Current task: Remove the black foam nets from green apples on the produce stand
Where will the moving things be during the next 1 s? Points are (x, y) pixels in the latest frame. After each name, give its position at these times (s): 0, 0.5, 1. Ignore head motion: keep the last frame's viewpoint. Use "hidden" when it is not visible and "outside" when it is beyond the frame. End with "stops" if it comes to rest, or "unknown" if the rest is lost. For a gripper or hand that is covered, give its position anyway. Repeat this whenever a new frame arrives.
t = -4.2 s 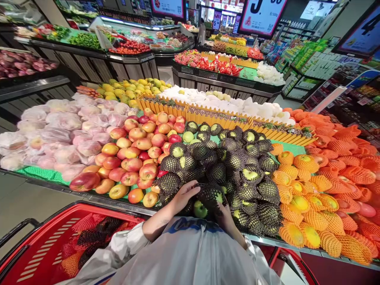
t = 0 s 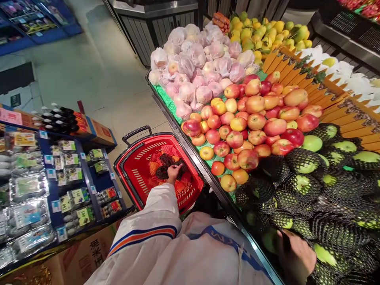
black foam net: (179, 169) (174, 171) (169, 174)

